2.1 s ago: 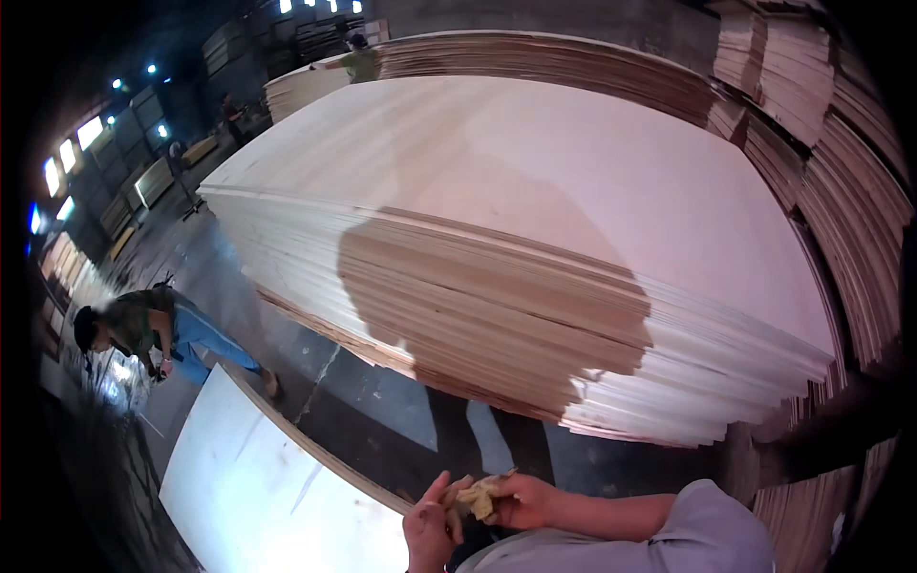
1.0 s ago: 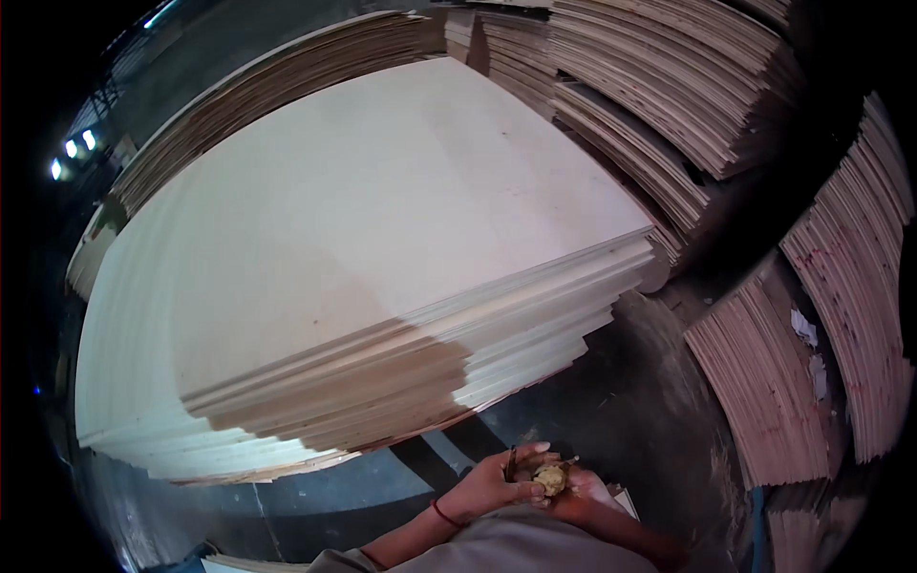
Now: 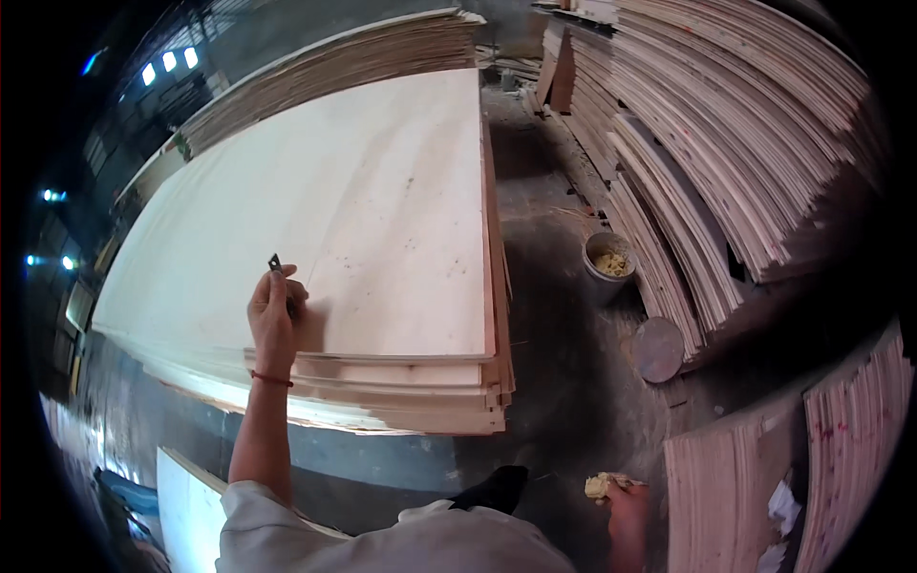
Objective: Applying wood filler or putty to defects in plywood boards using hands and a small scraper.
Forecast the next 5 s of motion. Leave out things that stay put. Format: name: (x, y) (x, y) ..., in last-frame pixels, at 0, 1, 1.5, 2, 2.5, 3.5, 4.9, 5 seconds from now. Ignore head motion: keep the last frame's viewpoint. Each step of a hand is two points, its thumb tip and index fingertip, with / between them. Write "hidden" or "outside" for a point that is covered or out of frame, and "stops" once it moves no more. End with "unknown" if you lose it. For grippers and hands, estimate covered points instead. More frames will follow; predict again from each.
small metal scraper blade: (275, 266) (300, 258) (324, 249) (468, 126) (333, 206) (445, 428) (423, 80) (422, 80)
lump of yellow putty with small knife: (600, 487) (404, 172) (538, 159) (540, 103) (481, 69) (459, 79) (530, 96) (540, 107)
pale plywood sheet: (301, 208) (301, 208) (301, 208) (301, 208) (310, 147) (272, 173) (352, 93) (352, 93)
left hand: (277, 272)/(295, 272) (309, 269)/(314, 262) (325, 257)/(326, 261) (463, 134)/(464, 137) (350, 205)/(342, 218) (438, 412)/(451, 429) (424, 77)/(424, 84) (421, 78)/(422, 83)
right hand: (610, 482)/(608, 475) (404, 163)/(408, 166) (531, 150)/(525, 152) (538, 97)/(534, 98) (482, 64)/(476, 67) (457, 73)/(457, 72) (532, 94)/(526, 93) (540, 106)/(536, 105)

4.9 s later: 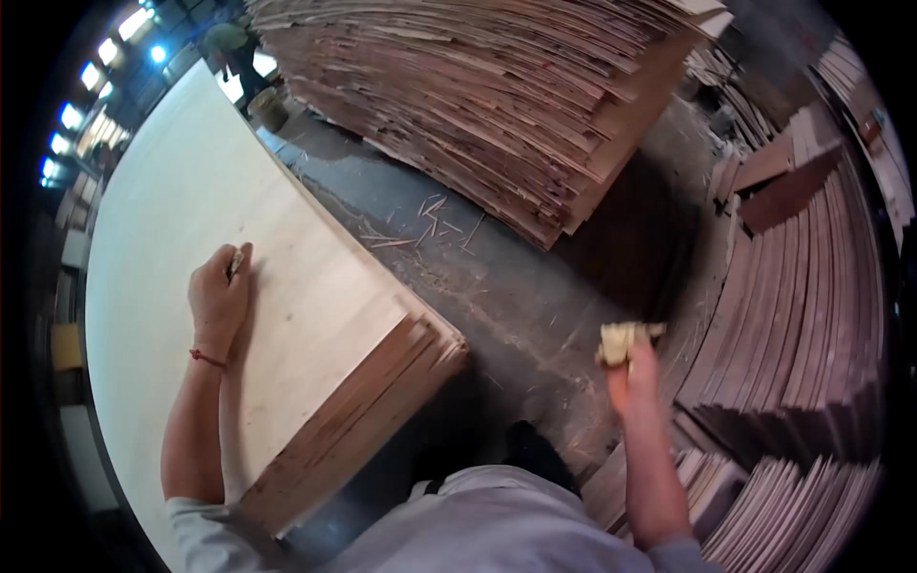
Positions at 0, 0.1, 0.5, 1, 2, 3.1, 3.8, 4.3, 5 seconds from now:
small metal scraper blade: (235, 262) (237, 258) (248, 280) (214, 270) (144, 268) (156, 205) (142, 170) (149, 135) hidden
lump of yellow putty with small knife: (619, 342) (632, 356) (521, 224) (313, 90) (197, 74) (142, 170) (184, 106) (179, 109) (141, 242)
left hand: (241, 252)/(236, 277) (248, 240)/(236, 270) (266, 267)/(245, 280) (207, 279)/(209, 278) (151, 268)/(154, 266) (160, 201)/(161, 200) (144, 171)/(144, 176) (166, 127)/(162, 133) (511, 232)/(519, 233)
right hand: (627, 343)/(623, 324) (634, 354)/(632, 340) (523, 219)/(522, 225) (315, 83)/(311, 88) (197, 73)/(195, 77) (143, 167)/(141, 170) (183, 103)/(182, 107) (178, 110)/(175, 114) (125, 237)/(131, 262)

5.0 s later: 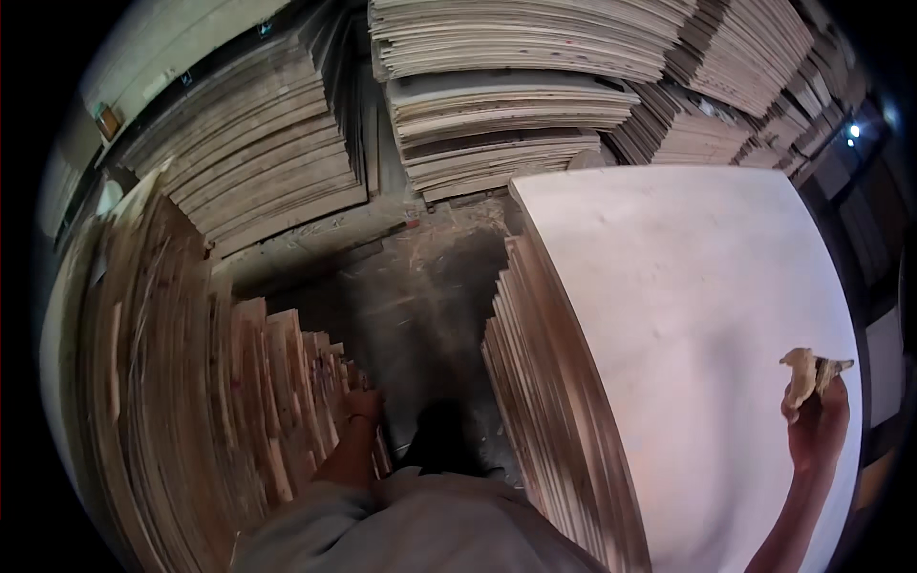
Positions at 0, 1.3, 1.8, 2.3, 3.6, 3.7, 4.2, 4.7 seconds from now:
small metal scraper blade: hidden hidden (580, 47) (659, 96) (760, 157) (767, 149) (793, 162) (789, 176)
lump of yellow putty with small knife: (804, 375) (535, 18) (599, 62) (657, 103) (747, 145) (755, 141) (742, 151) (721, 167)
pale plywood sheet: (745, 372) (745, 372) (745, 372) (745, 372) (813, 183) (814, 175) (828, 195) (839, 217)
left hand: (360, 387)/(353, 386) (520, 10)/(532, 10) (590, 62)/(604, 38) (661, 91)/(666, 105) (768, 170)/(774, 169) (774, 163)/(780, 161) (799, 178)/(804, 178) (795, 167)/(797, 171)
right hand: (826, 365)/(812, 347) (539, 25)/(531, 22) (607, 65)/(605, 59) (658, 107)/(657, 104) (751, 148)/(756, 151) (760, 143)/(764, 147) (743, 143)/(749, 148) (724, 168)/(722, 163)

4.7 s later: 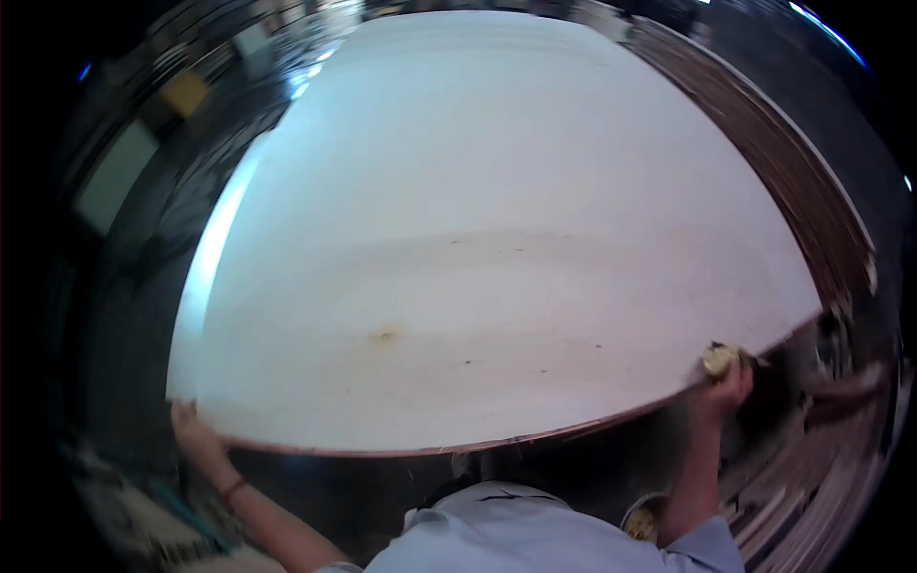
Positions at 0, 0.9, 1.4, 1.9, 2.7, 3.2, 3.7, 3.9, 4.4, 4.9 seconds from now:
small metal scraper blade: (231, 408) (255, 392) (388, 399) (300, 378) (270, 477) (229, 383) (213, 319) (215, 338) (211, 390) (163, 441)
lump of yellow putty with small knife: (721, 358) (779, 336) (436, 231) (116, 186) (295, 236) (262, 279) (233, 308) (233, 324) (224, 386) (166, 426)
pale plywood sheet: (466, 150) (430, 181) (446, 68) (222, 161) (270, 289) stops
left hand: (184, 409)/(179, 399) (258, 390)/(268, 408) (385, 399)/(405, 411) (306, 377)/(313, 385) (273, 473)/(280, 479) (232, 378)/(238, 392) (213, 321)/(219, 305) (219, 341)/(216, 315) (211, 388)/(219, 385) (162, 441)/(166, 433)
right hand: (717, 358)/(733, 351) (802, 336)/(794, 333) unknown

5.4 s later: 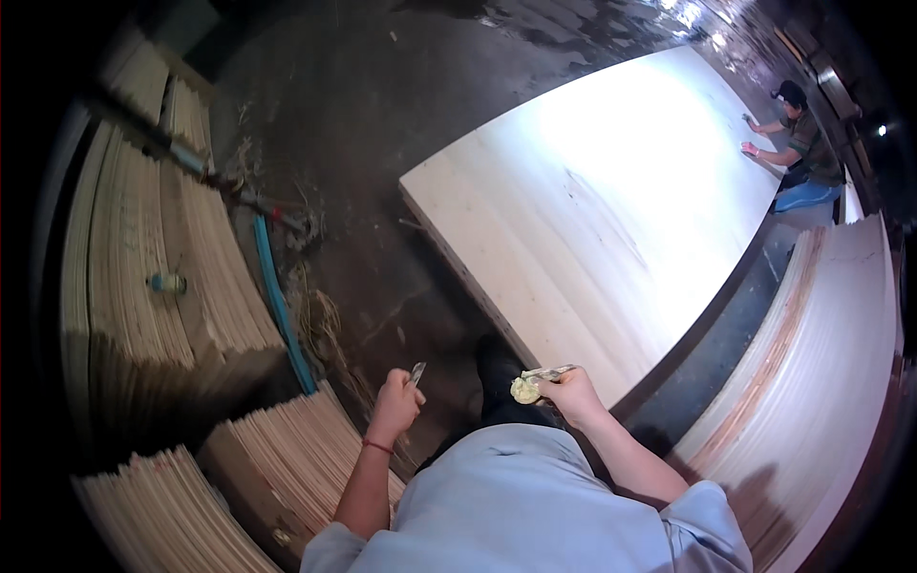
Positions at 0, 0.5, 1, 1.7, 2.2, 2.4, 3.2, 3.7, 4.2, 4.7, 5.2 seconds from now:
small metal scraper blade: (415, 374) (390, 305) (450, 242) (560, 175) (464, 265) (428, 247) (597, 218) (490, 292) (560, 281) hidden hidden
lump of yellow putty with small knife: (526, 388) (560, 292) (558, 226) (518, 233) (502, 314) (540, 303) (558, 253) (494, 337) (521, 316) hidden hidden
left hand: (408, 383)/(410, 384) (390, 310)/(390, 310) (443, 242)/(441, 242) (557, 176)/(558, 177) (460, 260)/(456, 261) (426, 245)/(421, 245) (593, 219)/(590, 219) (489, 286)/(485, 285) (558, 300)/(545, 314) (530, 533)/(543, 550) outside
right hand: (534, 382)/(528, 380) (569, 288)/(568, 292) (562, 221)/(565, 226) (523, 235)/(526, 234) (509, 316)/(507, 317) (544, 301)/(543, 308) (560, 258)/(562, 256) (500, 342)/(495, 345) (514, 336)/(524, 328) (530, 513)/(537, 504) outside

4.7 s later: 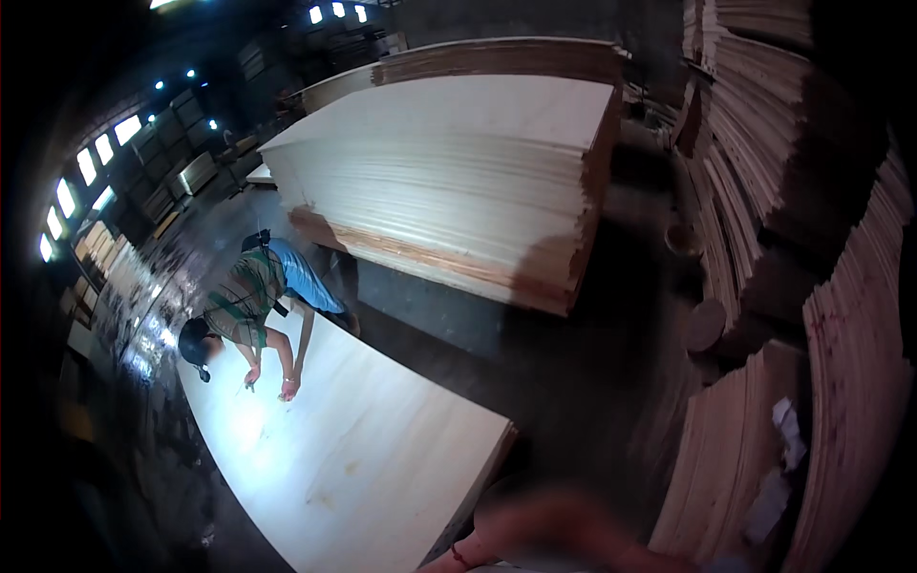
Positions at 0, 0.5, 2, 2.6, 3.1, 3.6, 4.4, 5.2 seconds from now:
small metal scraper blade: hidden hidden (555, 132) (554, 152) (553, 170) (564, 161) hidden hidden
lump of yellow putty with small knife: hidden hidden (664, 189) (618, 100) (603, 81) (600, 88) (611, 85) (626, 80)
pale plywood sheet with dark knots: (458, 107) (458, 107) (458, 107) (551, 70) (545, 71) (515, 76) (496, 91) (527, 73)
left hand: (549, 524)/(567, 501) (649, 409)/(673, 371) (560, 131)/(559, 135) (546, 132)/(541, 141) (550, 165)/(545, 175) (561, 153)/(556, 164) (560, 142)/(557, 153) (512, 168)/(516, 184)
right hand: (561, 498)/(549, 497) (660, 404)/(651, 411) (667, 184)/(662, 183) (619, 96)/(614, 97) (603, 77)/(601, 79) (598, 84)/(597, 88) (608, 81)/(607, 84) (622, 79)/(620, 83)

